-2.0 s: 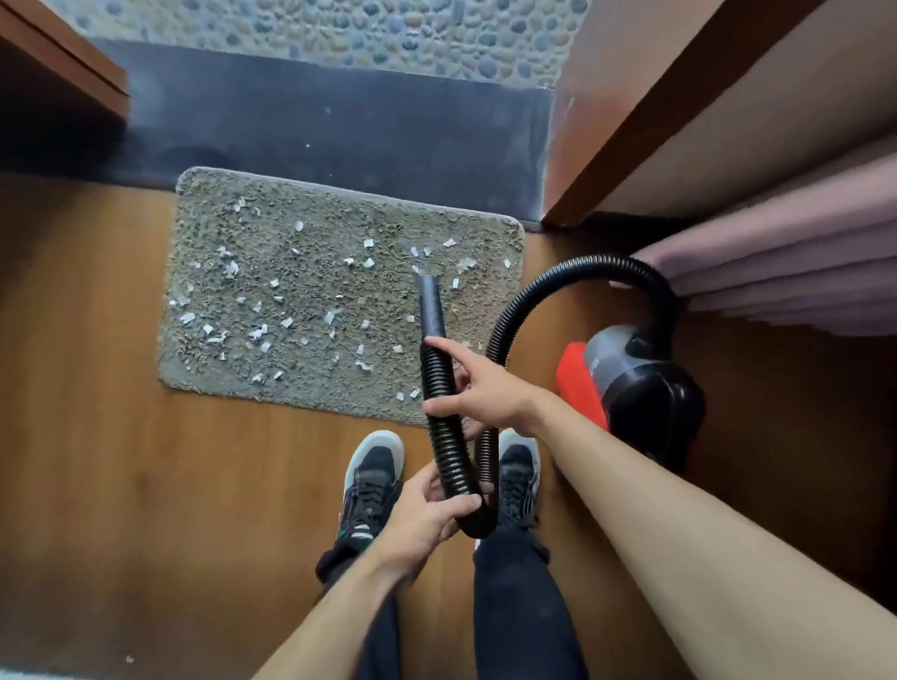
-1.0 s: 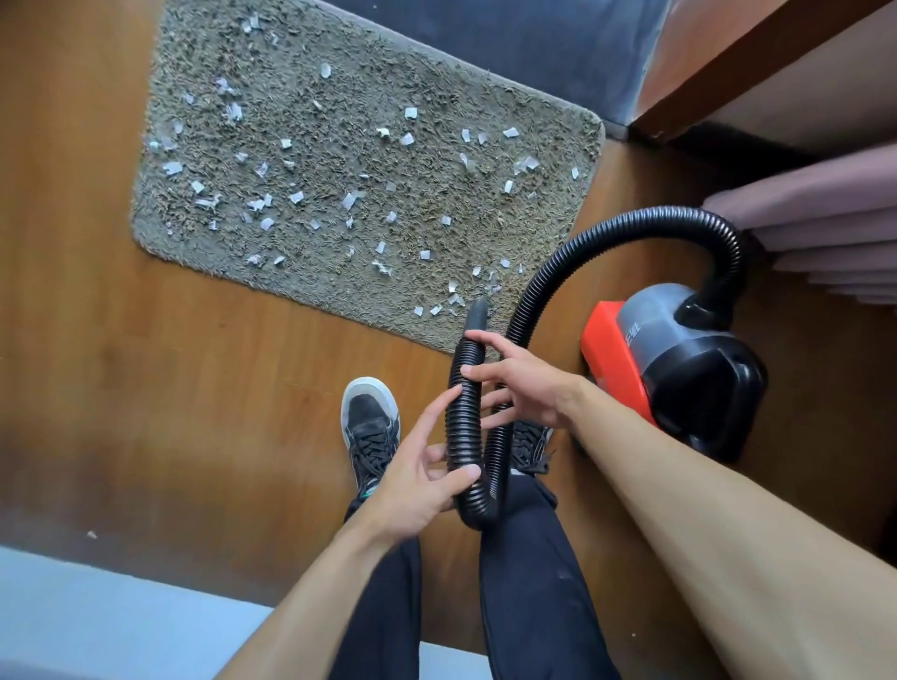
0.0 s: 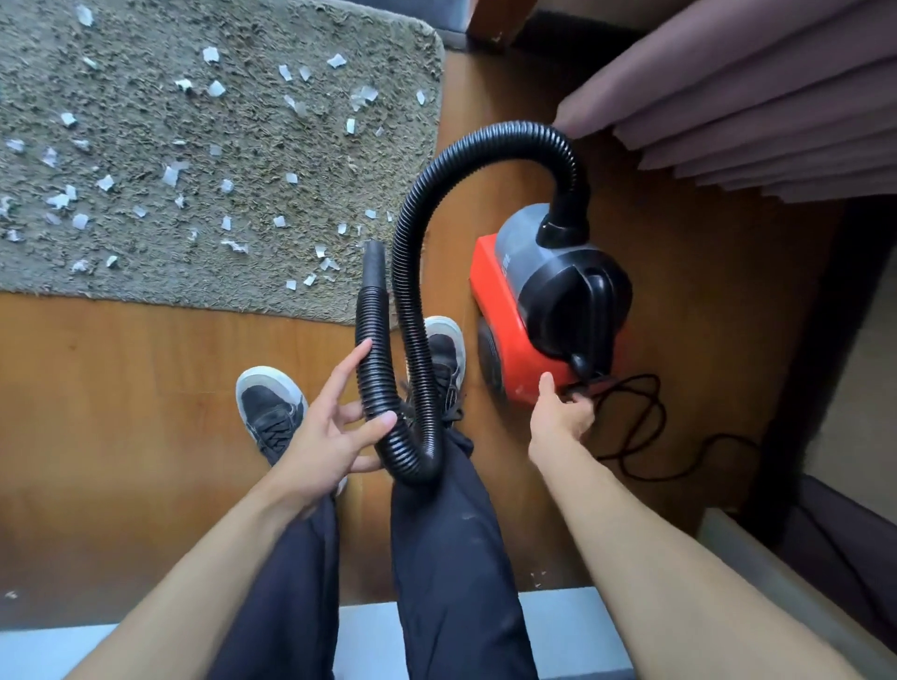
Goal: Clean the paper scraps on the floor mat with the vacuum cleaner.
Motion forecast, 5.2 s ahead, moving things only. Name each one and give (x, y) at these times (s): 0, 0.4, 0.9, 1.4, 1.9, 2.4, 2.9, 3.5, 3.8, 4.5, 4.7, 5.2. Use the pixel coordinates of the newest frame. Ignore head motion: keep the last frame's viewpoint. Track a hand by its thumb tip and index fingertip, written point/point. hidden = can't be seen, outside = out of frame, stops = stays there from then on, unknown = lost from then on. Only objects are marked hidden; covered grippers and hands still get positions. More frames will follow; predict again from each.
black ribbed vacuum hose with nozzle: (380, 393) (383, 381) (358, 391) (333, 420) (295, 441) (272, 433) (295, 418) (263, 422) (293, 401) (343, 378) (319, 385) (321, 370)
left hand: (397, 417)/(380, 339) (401, 409)/(382, 334) (382, 426)/(356, 347) (350, 461)/(321, 383) (307, 480)/(279, 403) (280, 467)/(252, 397) (302, 451)/(279, 376) (270, 452)/(239, 380) (298, 435)/(280, 360) (346, 403)/(330, 326) (324, 416)/(312, 342) (325, 398)/(314, 322)
right hand: (546, 373)/(567, 389) (551, 362)/(572, 382) (411, 357)/(427, 337) (318, 364)/(318, 312) (273, 385)/(285, 335) (250, 377)/(263, 328) (286, 359)/(301, 314) (247, 364)/(255, 317) (287, 341)/(297, 295) (342, 316)/(353, 273) (314, 324)/(324, 279) (319, 306)/(334, 265)

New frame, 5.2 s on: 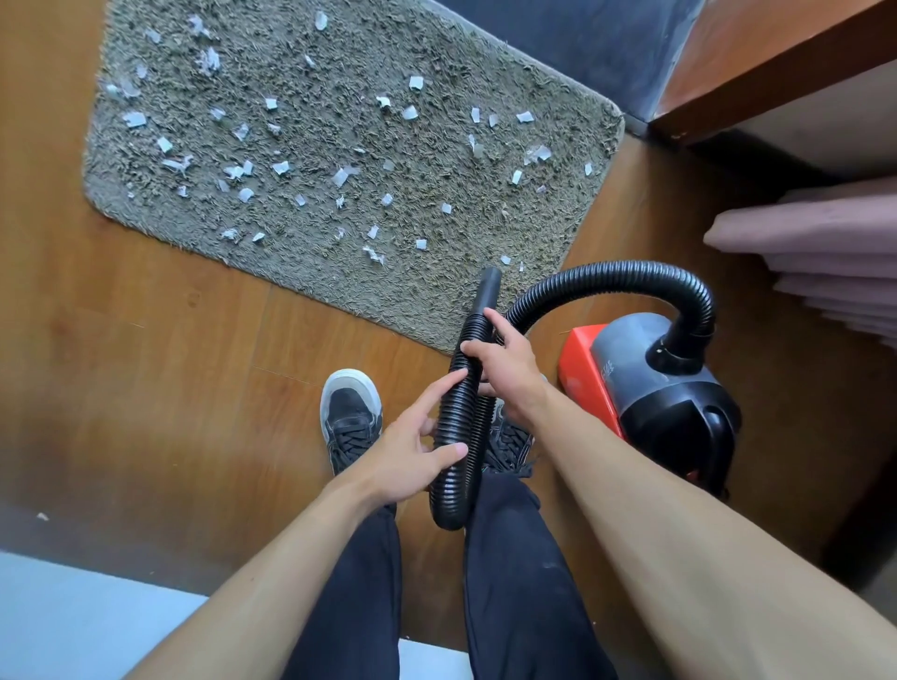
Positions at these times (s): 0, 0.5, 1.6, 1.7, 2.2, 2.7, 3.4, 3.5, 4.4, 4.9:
black ribbed vacuum hose with nozzle: (457, 411) (465, 406) (471, 392) (457, 390) (388, 371) (397, 336) (431, 294) (435, 284) (461, 245) (484, 237)
left hand: (466, 444)/(474, 368) (475, 439)/(483, 362) (489, 424)/(493, 345) (471, 423)/(478, 344) (397, 408)/(391, 328) (403, 364)/(405, 285) (439, 318)/(446, 241) (445, 307)/(452, 229) (470, 266)/(485, 180) (496, 254)/(515, 171)
right hand: (466, 346)/(481, 308) (472, 343)/(486, 305) (480, 324)/(486, 288) (469, 325)/(478, 291) (384, 307)/(402, 270) (399, 269)/(426, 237) (435, 225)/(459, 191) (440, 215)/(463, 183) (471, 176)/(488, 149) (505, 168)/(520, 141)

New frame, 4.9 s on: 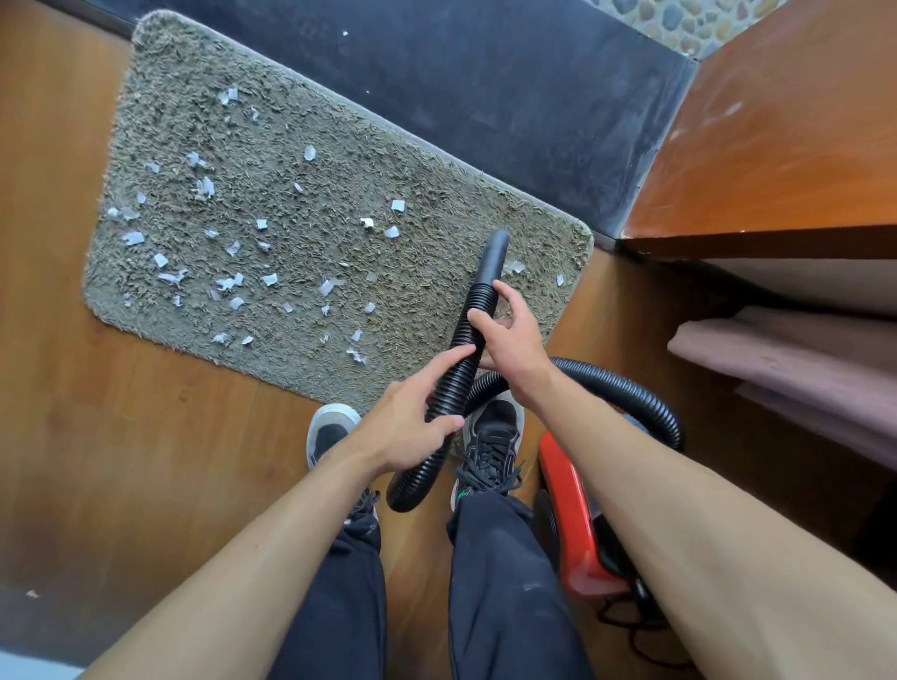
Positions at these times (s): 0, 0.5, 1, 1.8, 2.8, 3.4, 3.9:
black ribbed vacuum hose with nozzle: (451, 386) (456, 415) (431, 453) (438, 431) (423, 474) (424, 477) (427, 486)
left hand: (460, 412)/(477, 339) (461, 446)/(485, 371) (434, 488)/(451, 412) (442, 463)/(461, 387) (427, 510)/(442, 434) (428, 512)/(441, 439) (436, 525)/(446, 444)
right hand: (473, 314)/(489, 283) (478, 345)/(499, 311) (446, 379)/(464, 341) (457, 356)/(478, 321) (438, 401)/(460, 363) (438, 407)/(454, 364) (443, 415)/(464, 377)

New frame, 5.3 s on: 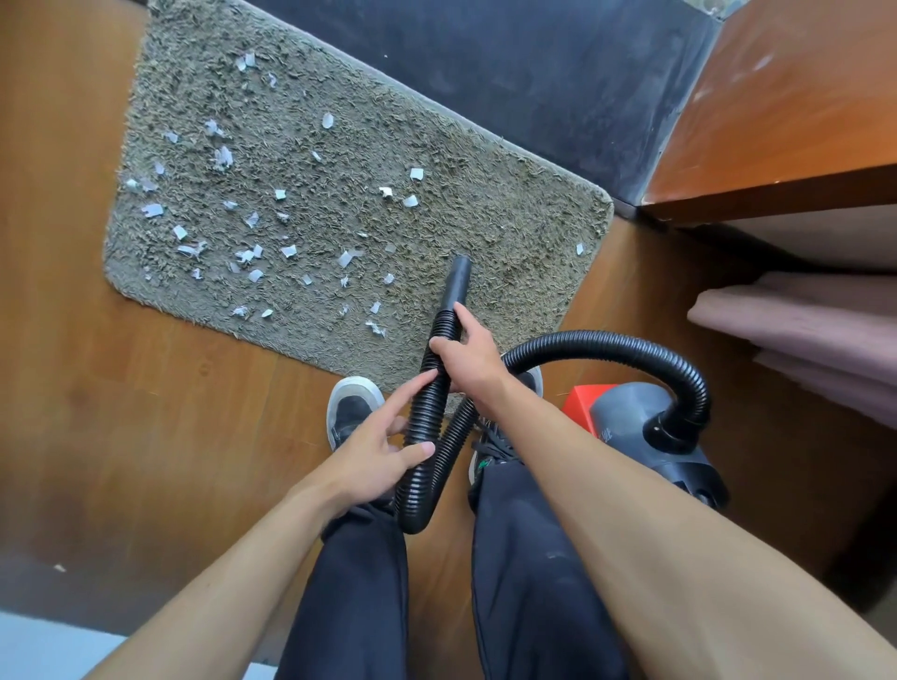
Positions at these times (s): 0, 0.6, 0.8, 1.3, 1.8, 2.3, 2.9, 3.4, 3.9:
black ribbed vacuum hose with nozzle: (426, 411) (507, 391) (521, 375) (498, 375) (475, 372) (486, 372) (417, 414) (360, 466) (329, 479)
left hand: (430, 444)/(442, 373) (509, 418)/(540, 347) (526, 400)/(559, 331) (505, 408)/(527, 335) (481, 401)/(499, 333) (505, 403)/(515, 324) (426, 444)/(430, 371) (356, 505)/(364, 426) (326, 519)/(332, 441)
right hand: (429, 343)/(441, 304) (523, 327)/(547, 295) (544, 314)/(565, 287) (511, 312)/(529, 280) (481, 304)/(492, 268) (490, 305)/(504, 271) (418, 346)/(438, 309) (370, 397)/(393, 362) (331, 407)/(360, 367)

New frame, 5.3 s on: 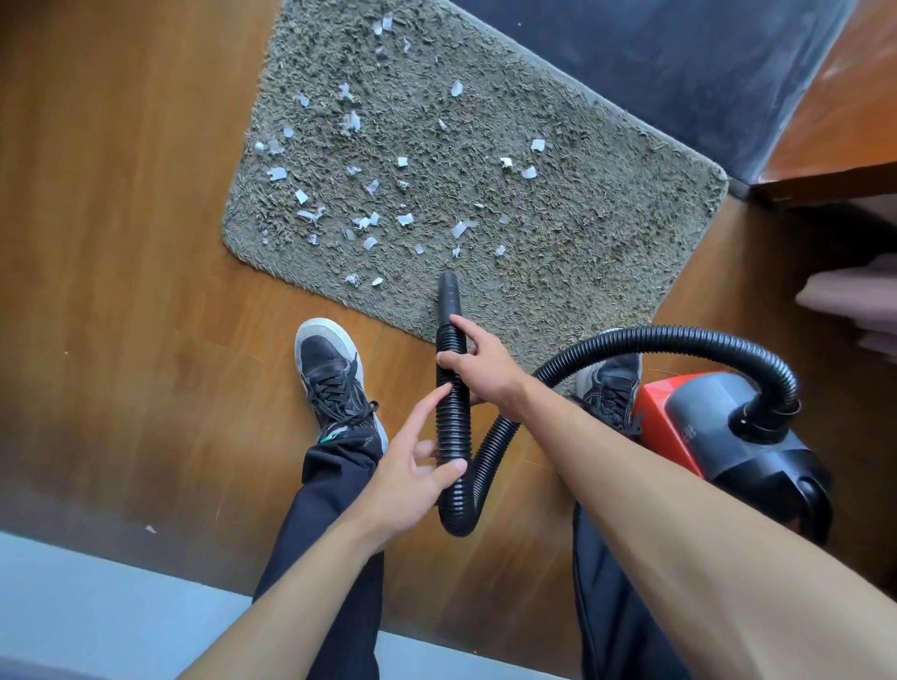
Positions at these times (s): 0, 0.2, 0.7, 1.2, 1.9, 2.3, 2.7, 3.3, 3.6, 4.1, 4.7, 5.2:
black ribbed vacuum hose with nozzle: (453, 423) (454, 407) (452, 378) (490, 389) (487, 371) (479, 367) (468, 352) (481, 317) (478, 308) (510, 321) (482, 308) (517, 301)
left hand: (467, 459)/(457, 384) (468, 440)/(460, 365) (468, 412)/(457, 335) (504, 423)/(509, 340) (499, 403)/(504, 322) (495, 398)/(496, 316) (482, 383)/(481, 302) (493, 347)/(497, 265) (490, 339)/(492, 257) (519, 351)/(532, 270) (491, 338)/(496, 257) (529, 332)/(544, 249)
right hand: (440, 356)/(451, 313) (445, 338)/(457, 296) (443, 310)/(458, 267) (496, 320)/(512, 285) (493, 302)/(506, 266) (481, 299)/(497, 263) (463, 284)/(478, 245) (481, 249)/(496, 211) (475, 241)/(487, 202) (519, 252)/(533, 218) (478, 238)/(492, 199) (526, 232)/(543, 197)

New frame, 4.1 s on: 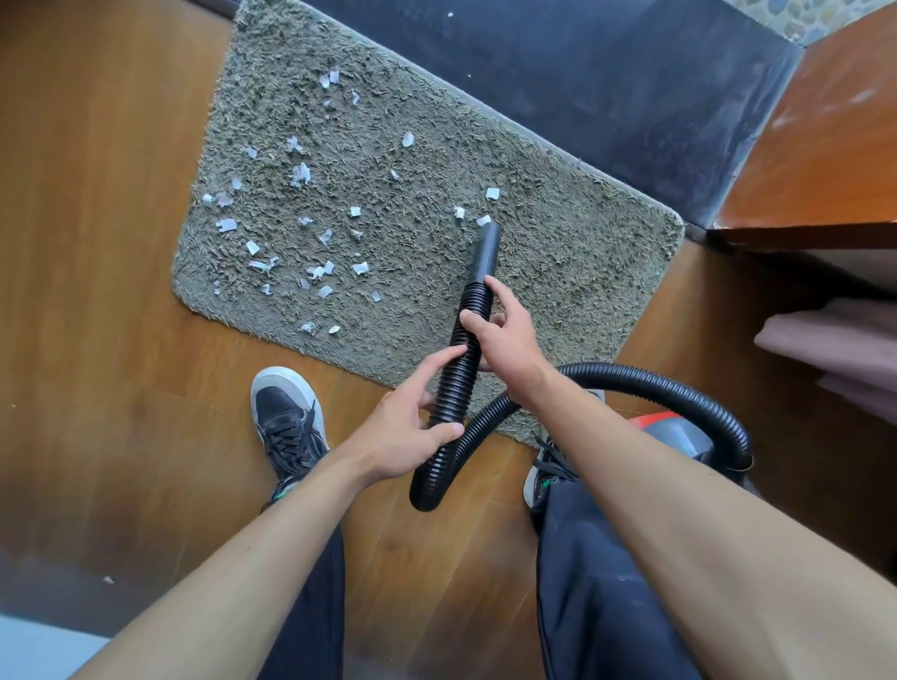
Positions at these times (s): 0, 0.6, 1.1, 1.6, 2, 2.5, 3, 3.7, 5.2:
black ribbed vacuum hose with nozzle: (454, 388) (424, 376) (461, 367) (448, 356) (481, 362) (440, 360) (487, 375) (374, 428) (339, 439)
left hand: (460, 423)/(471, 342) (430, 411)/(433, 330) (470, 404)/(482, 321) (457, 392)/(466, 310) (491, 396)/(505, 314) (448, 395)/(454, 314) (494, 406)/(511, 326) (379, 467)/(369, 384) (348, 484)/(313, 406)
right hand: (465, 314)/(481, 276) (422, 302)/(438, 259) (472, 293)/(491, 254) (455, 283)/(472, 243) (495, 292)/(510, 254) (440, 289)/(455, 242) (508, 308)/(528, 273) (370, 354)/(390, 308) (329, 372)/(332, 328)

